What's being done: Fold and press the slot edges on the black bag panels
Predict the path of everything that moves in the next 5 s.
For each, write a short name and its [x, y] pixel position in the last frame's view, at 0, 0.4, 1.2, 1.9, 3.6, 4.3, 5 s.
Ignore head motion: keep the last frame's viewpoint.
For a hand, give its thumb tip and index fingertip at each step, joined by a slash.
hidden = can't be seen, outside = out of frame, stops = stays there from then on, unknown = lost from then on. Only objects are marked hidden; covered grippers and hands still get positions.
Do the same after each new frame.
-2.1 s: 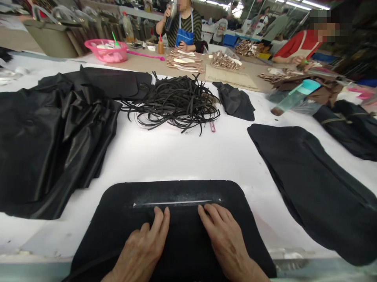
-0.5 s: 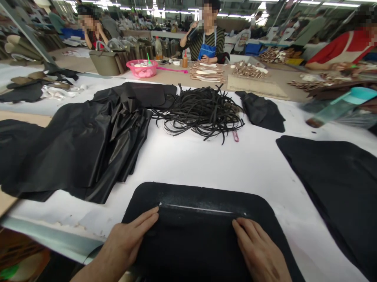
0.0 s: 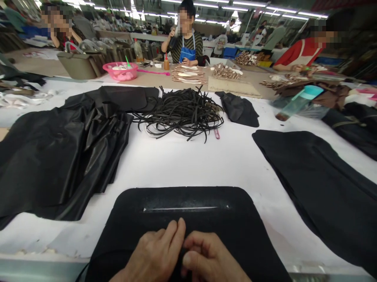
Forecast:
thin black reinforcing strip: [180, 251] [186, 229] [191, 204] [187, 202] [194, 198] [187, 198] [185, 193]
right hand: [182, 256]/[182, 259] [222, 220]/[230, 239] [230, 200]/[232, 212] [228, 197]/[233, 209] [230, 199]/[234, 208] [204, 211]/[193, 201] [219, 215]/[203, 202]

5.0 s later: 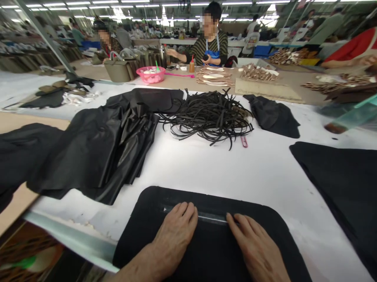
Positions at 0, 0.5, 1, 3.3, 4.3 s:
black bag panel with slot: [206, 243] [205, 236] [206, 224] [213, 219] [213, 219]
left hand: [187, 228]/[197, 210] [161, 207]/[178, 194] [161, 196]/[179, 187] unknown
right hand: [244, 234]/[226, 215] [254, 222]/[236, 205] [263, 216]/[245, 201] unknown

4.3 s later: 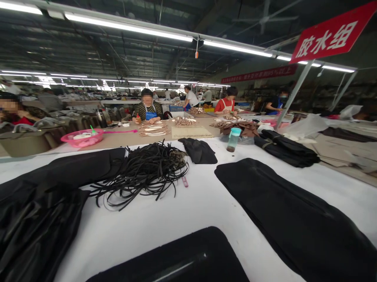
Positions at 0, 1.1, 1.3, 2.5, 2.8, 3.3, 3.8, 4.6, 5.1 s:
black bag panel with slot: [180, 265] [180, 265] [180, 265] outside outside outside outside outside outside

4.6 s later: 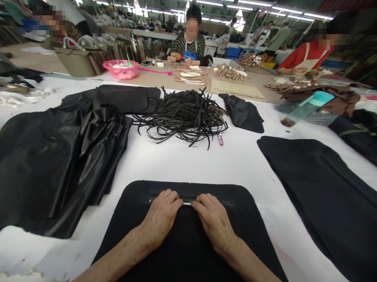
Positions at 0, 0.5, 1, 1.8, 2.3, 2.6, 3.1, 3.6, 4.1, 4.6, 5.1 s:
black bag panel with slot: [187, 232] [188, 232] [188, 234] [186, 235] [190, 231] [189, 232] [180, 236] [180, 232] [180, 231] [181, 230] [188, 230]
left hand: [178, 204]/[182, 209] [177, 210]/[186, 205] [178, 215]/[185, 210] [151, 217]/[166, 211] [138, 217]/[162, 210] [138, 217]/[161, 210] [144, 218]/[158, 209] [134, 208]/[148, 203] [128, 219]/[144, 205] [128, 209]/[141, 203] [164, 203]/[167, 206]
right hand: [196, 207]/[191, 208] [196, 211]/[192, 211] [196, 213]/[191, 209] [221, 220]/[212, 213] [243, 221]/[231, 213] [243, 223]/[228, 207] [230, 221]/[227, 216] [164, 217]/[154, 210] [164, 217]/[148, 204] [171, 220]/[162, 215] [191, 205]/[187, 204]

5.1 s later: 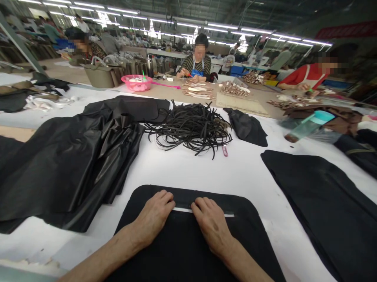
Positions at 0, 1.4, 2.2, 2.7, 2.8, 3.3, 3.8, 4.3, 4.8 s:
black bag panel with slot: [193, 237] [195, 236] [192, 234] [192, 233] [192, 232] [190, 231] [190, 230] [189, 228] [193, 227]
left hand: [171, 207]/[174, 211] [172, 204]/[178, 205] [172, 202]/[176, 205] [174, 198]/[174, 204] [173, 198]/[174, 203] [175, 200]/[180, 199] [181, 214]/[191, 203] [187, 216]/[195, 202] [191, 217]/[203, 205]
right hand: [196, 212]/[192, 210] [219, 210]/[212, 204] [209, 205]/[208, 212] [209, 201]/[208, 206] [209, 201]/[208, 206] [209, 202]/[207, 206] [208, 200]/[208, 206] [223, 208]/[223, 209] [230, 204]/[229, 210]

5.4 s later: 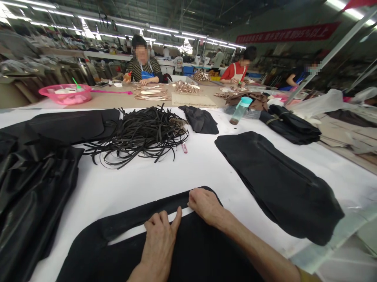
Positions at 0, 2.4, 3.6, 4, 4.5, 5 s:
black bag panel with slot: [158, 245] [162, 241] [146, 258] [142, 259] stops
right hand: [193, 199]/[192, 203] [192, 202]/[194, 205] [122, 227]/[126, 224] [118, 231]/[118, 234] [112, 234]/[114, 237] [110, 236]/[115, 226]

